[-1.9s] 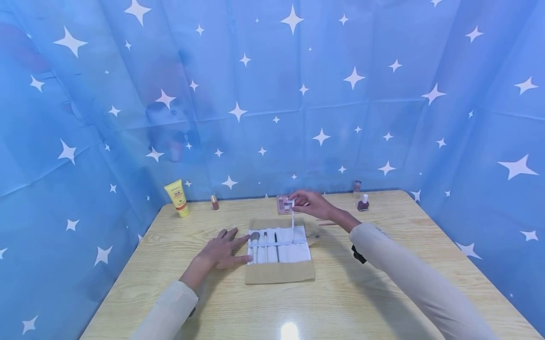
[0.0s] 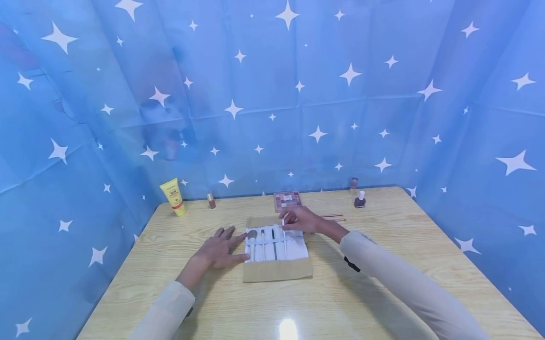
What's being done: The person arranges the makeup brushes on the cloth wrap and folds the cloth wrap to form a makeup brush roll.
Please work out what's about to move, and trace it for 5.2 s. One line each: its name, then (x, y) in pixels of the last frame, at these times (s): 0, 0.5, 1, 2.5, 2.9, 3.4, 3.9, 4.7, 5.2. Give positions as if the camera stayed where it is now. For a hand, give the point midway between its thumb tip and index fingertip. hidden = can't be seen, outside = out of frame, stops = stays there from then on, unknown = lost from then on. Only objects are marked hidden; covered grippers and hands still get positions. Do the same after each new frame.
right hand: (288, 224) (290, 230) (289, 234) (293, 238) (295, 235) (308, 227) (329, 220) (346, 219) (348, 222)

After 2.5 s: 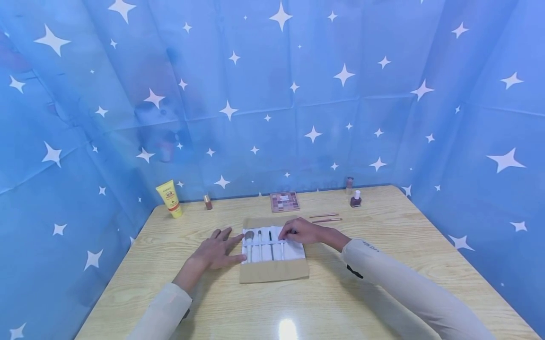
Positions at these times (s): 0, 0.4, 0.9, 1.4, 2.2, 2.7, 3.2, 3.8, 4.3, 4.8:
rose-pink makeup brush: (327, 221) (327, 221) (327, 221) (327, 221) (327, 221) (326, 221) (325, 223) (324, 224) (317, 219) (307, 220)
right hand: (289, 238) (291, 235) (304, 227) (325, 220) (342, 218) (344, 221) (342, 223) (333, 213) (328, 209) (317, 209)

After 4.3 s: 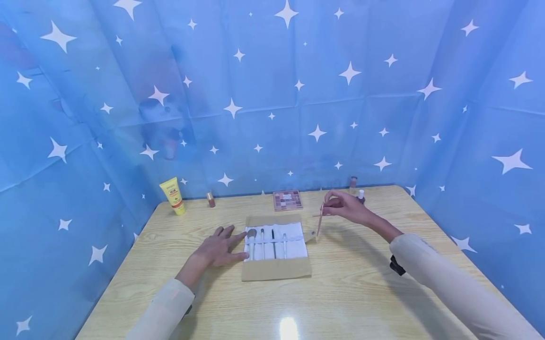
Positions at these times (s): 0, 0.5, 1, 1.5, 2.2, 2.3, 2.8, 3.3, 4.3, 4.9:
rose-pink makeup brush: (321, 218) (311, 219) (304, 217) (294, 221) (291, 225) (291, 225) (290, 225) (290, 234) (293, 245) (294, 246)
right hand: (332, 208) (320, 208) (310, 207) (299, 210) (296, 214) (296, 214) (295, 214) (295, 224) (298, 233) (298, 234)

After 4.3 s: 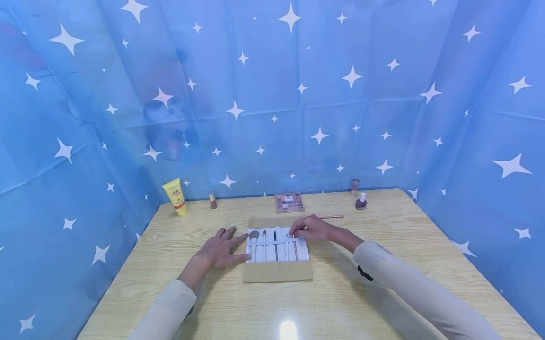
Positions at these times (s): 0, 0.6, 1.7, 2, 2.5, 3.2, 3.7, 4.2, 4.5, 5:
right hand: (299, 235) (300, 235) (303, 237) (302, 237) (309, 230) (333, 215) (343, 214) (344, 218) (345, 220) (343, 215)

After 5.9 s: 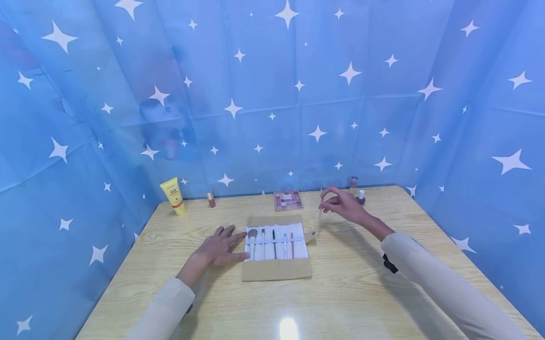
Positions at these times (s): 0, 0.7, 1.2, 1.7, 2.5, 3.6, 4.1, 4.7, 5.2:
slim peach-pink makeup brush: (320, 215) (312, 216) (303, 218) (299, 224) (298, 234) (299, 245) (299, 246) (300, 247) (301, 251)
right hand: (328, 202) (319, 203) (307, 207) (302, 212) (302, 221) (304, 235) (305, 237) (305, 238) (298, 248)

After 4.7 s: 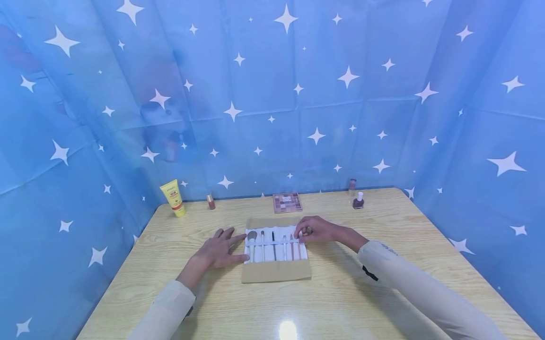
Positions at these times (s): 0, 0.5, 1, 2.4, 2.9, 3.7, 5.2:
rose-pink makeup brush: (292, 247) (292, 247) (293, 244) (284, 236) (284, 236) (285, 242) hidden
slim peach-pink makeup brush: (299, 248) (301, 253) (297, 238) (282, 232) (283, 231) (284, 237) (282, 246)
left hand: (253, 246) (254, 246) (254, 250) (275, 289) (263, 281) (262, 258) (266, 258)
right hand: (305, 240) (298, 249) (306, 266) (316, 246) (312, 278) (315, 257) (308, 254)

